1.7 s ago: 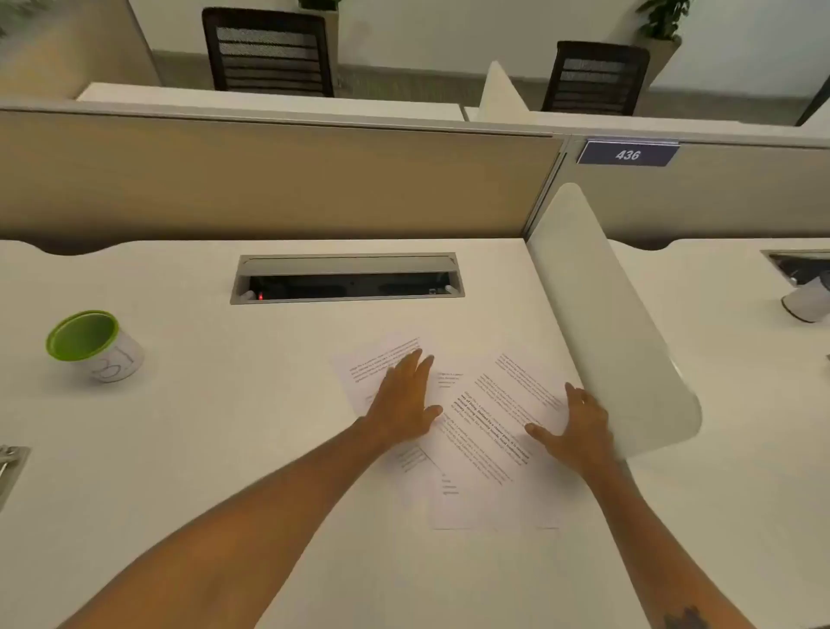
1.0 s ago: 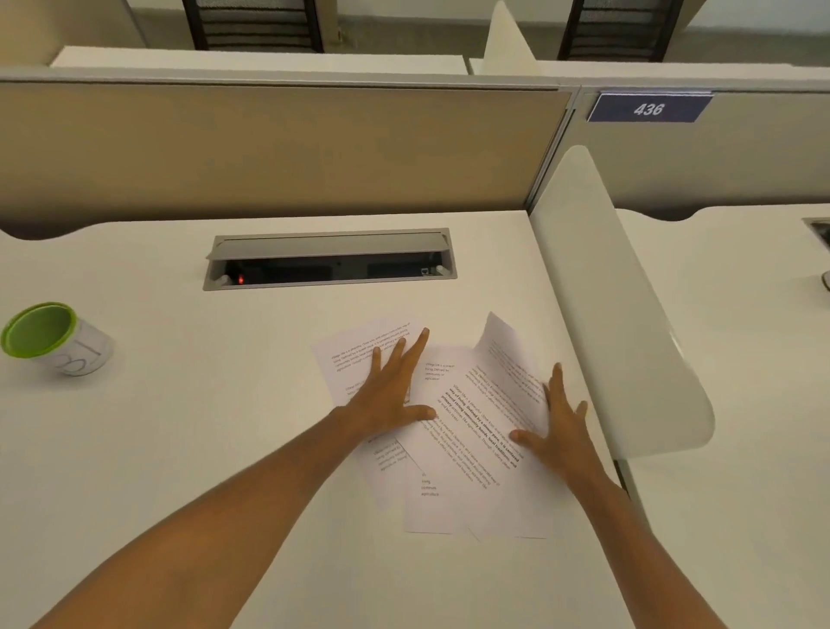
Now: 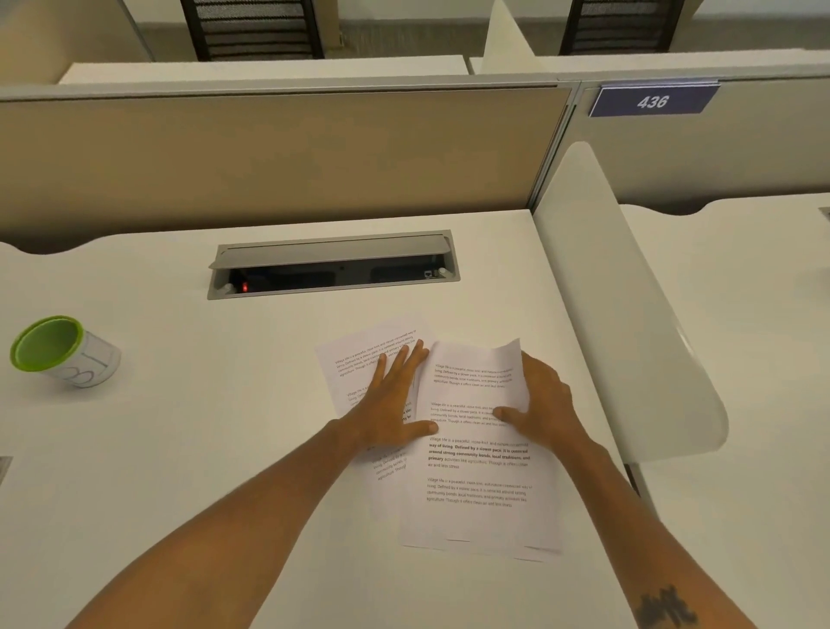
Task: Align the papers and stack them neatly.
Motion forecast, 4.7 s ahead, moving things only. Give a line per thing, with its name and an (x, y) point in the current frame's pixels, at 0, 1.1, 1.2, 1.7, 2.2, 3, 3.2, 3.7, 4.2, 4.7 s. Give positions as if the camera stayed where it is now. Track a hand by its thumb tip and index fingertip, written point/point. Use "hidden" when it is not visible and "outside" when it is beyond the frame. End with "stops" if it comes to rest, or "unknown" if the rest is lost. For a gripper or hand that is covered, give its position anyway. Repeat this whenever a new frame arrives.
stack of printed white papers: (467, 444) (473, 457) (472, 457) (436, 439) (427, 443) (400, 400) (370, 392) (336, 425) (276, 469) (249, 454)
left hand: (442, 423)/(425, 348) (409, 396)/(379, 343) (397, 401)/(364, 348) (383, 428)/(349, 364) (365, 405)/(344, 380) (343, 393)/(326, 365) (309, 399)/(285, 366) (283, 433)/(256, 407) (245, 449)/(251, 425) (164, 477)/(153, 448)
right hand: (492, 412)/(513, 356) (523, 426)/(528, 411) (519, 424)/(526, 409) (476, 402)/(482, 390) (468, 406)/(474, 393) (444, 391)/(459, 361) (420, 406)/(443, 364) (384, 440)/(398, 409) (335, 429)/(330, 417) (328, 454)/(335, 438)

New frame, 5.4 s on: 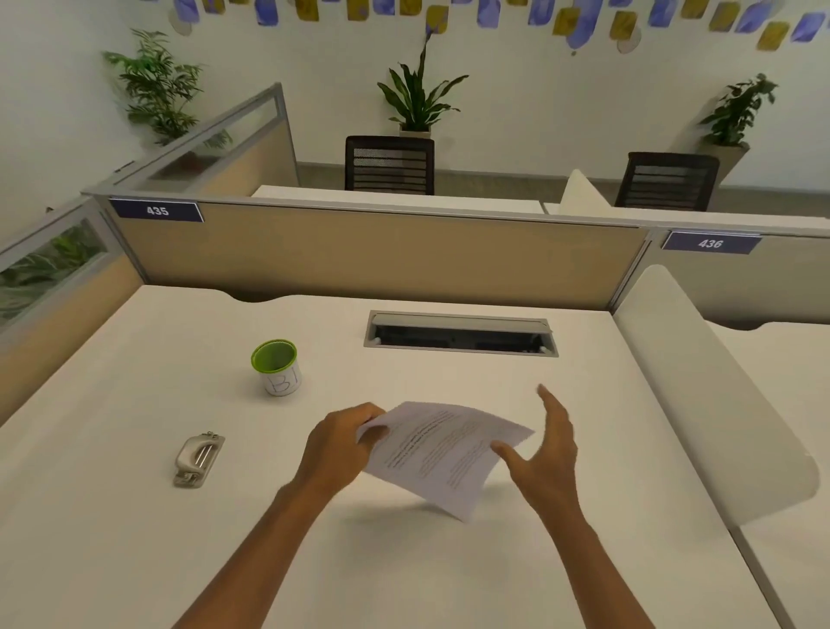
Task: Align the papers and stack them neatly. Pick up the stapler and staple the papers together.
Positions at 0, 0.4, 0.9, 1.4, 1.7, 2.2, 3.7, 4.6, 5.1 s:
stack of printed white papers: (438, 451) (437, 426) (434, 434) (431, 438) (436, 424) (440, 425) (432, 451) (425, 474) (422, 490)
metal hole punch (stapler): (197, 459) (197, 459) (197, 459) (197, 459) (197, 459) (197, 459) (197, 459) (208, 456) (289, 479)
left hand: (383, 427)/(390, 426) (379, 391)/(376, 388) (402, 448)/(394, 429) (394, 423)/(398, 417) (401, 405)/(405, 398) (372, 429)/(366, 415) (319, 394)/(324, 385) (198, 439)/(202, 455) (278, 469)/(285, 463)
right hand: (488, 442)/(530, 390) (480, 408)/(471, 399) (462, 444)/(465, 429) (475, 405)/(521, 345) (480, 403)/(473, 397) (501, 428)/(504, 418) (472, 417)/(466, 420) (466, 464)/(457, 461) (462, 478)/(454, 477)

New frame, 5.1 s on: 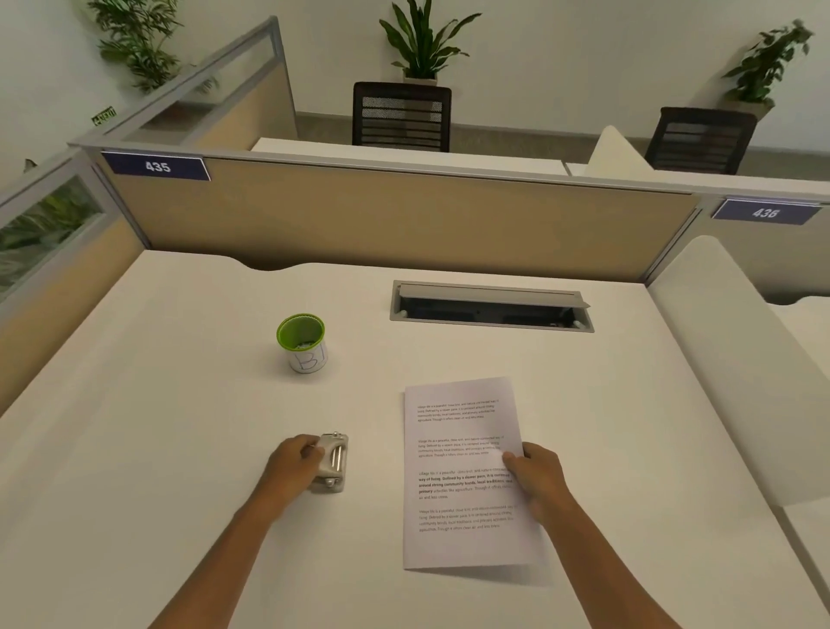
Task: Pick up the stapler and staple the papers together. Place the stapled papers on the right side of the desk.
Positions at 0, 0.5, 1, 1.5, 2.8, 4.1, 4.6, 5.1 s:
stack of printed white papers: (466, 473) (467, 486) (465, 487) (465, 489) (465, 496) (467, 488) (497, 484) (576, 475)
metal hole punch (stapler): (327, 462) (399, 474) (415, 476) (415, 475) (413, 463) (422, 473) (433, 472) (435, 477)
left hand: (315, 452)/(320, 445) (385, 461)/(386, 454) (397, 465)/(400, 458) (391, 429)/(386, 432) (390, 426)/(363, 407) (402, 415)/(371, 412) (431, 487)/(413, 433) (423, 512)/(416, 433)
right hand: (508, 462)/(500, 461) (512, 474)/(503, 472) (513, 472)/(505, 471) (513, 474)/(507, 479) (509, 469)/(503, 469) (518, 472)/(508, 467) (546, 472)/(536, 462) (627, 469)/(620, 460)

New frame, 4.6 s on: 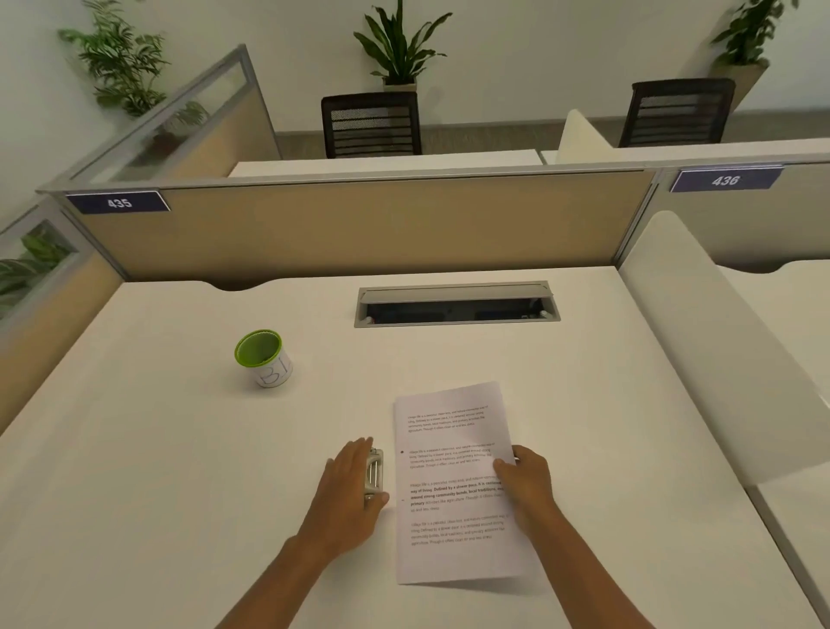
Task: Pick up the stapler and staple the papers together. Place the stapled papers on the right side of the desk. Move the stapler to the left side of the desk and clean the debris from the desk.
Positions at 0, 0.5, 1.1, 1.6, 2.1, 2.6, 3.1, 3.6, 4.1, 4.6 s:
stack of printed white papers: (459, 482) (537, 468) (614, 448) (627, 448) (624, 453) (624, 449) (632, 443) stops
metal hole punch (stapler): (372, 476) (372, 479) (371, 478) (369, 477) (368, 476) (370, 476) (362, 474) (283, 470) (187, 470) (167, 466)
left hand: (384, 490)/(367, 438) (378, 516)/(368, 438) (370, 511)/(367, 430) (366, 517)/(372, 431) (363, 518)/(375, 432) (368, 512)/(377, 430) (366, 508)/(367, 428) (286, 502)/(290, 419) (188, 507)/(192, 421) (166, 501)/(177, 417)
right hand: (500, 466)/(490, 458) (582, 458)/(573, 449) (671, 443)/(655, 440) (684, 437)/(681, 437) (678, 434)/(688, 424) (653, 429)/(679, 413) (554, 480)/(564, 453) (428, 515)/(430, 493) (390, 521)/(391, 497) (386, 518)/(387, 494)

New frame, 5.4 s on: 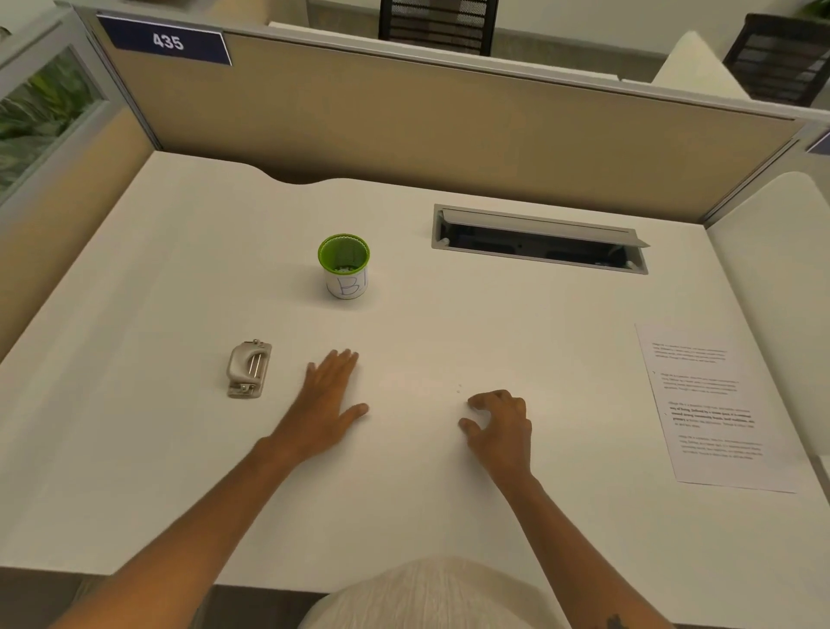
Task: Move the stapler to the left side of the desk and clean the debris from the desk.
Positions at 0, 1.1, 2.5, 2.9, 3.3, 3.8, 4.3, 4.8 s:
left hand: (362, 403)/(351, 354) (385, 398)/(369, 365) stops
right hand: (464, 423)/(469, 409) (477, 394)/(464, 393) (470, 350)/(467, 355) (375, 240)/(372, 247) (353, 234)/(352, 239) (357, 235)/(356, 234) (367, 236)/(355, 233) (452, 340)/(450, 343)

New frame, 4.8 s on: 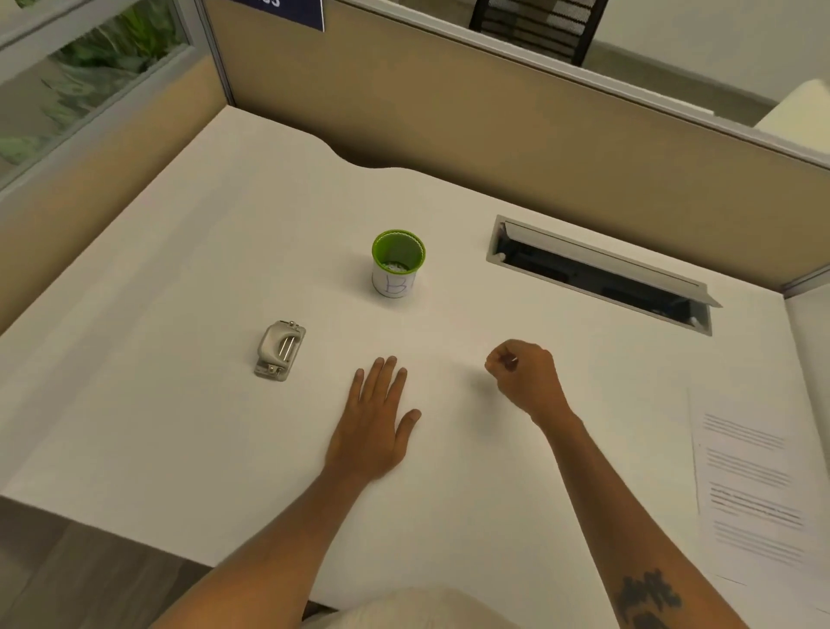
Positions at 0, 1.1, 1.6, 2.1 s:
right hand: (493, 367)/(491, 370) (512, 440)/(496, 423) (518, 337)/(511, 344) (418, 231)/(414, 240)

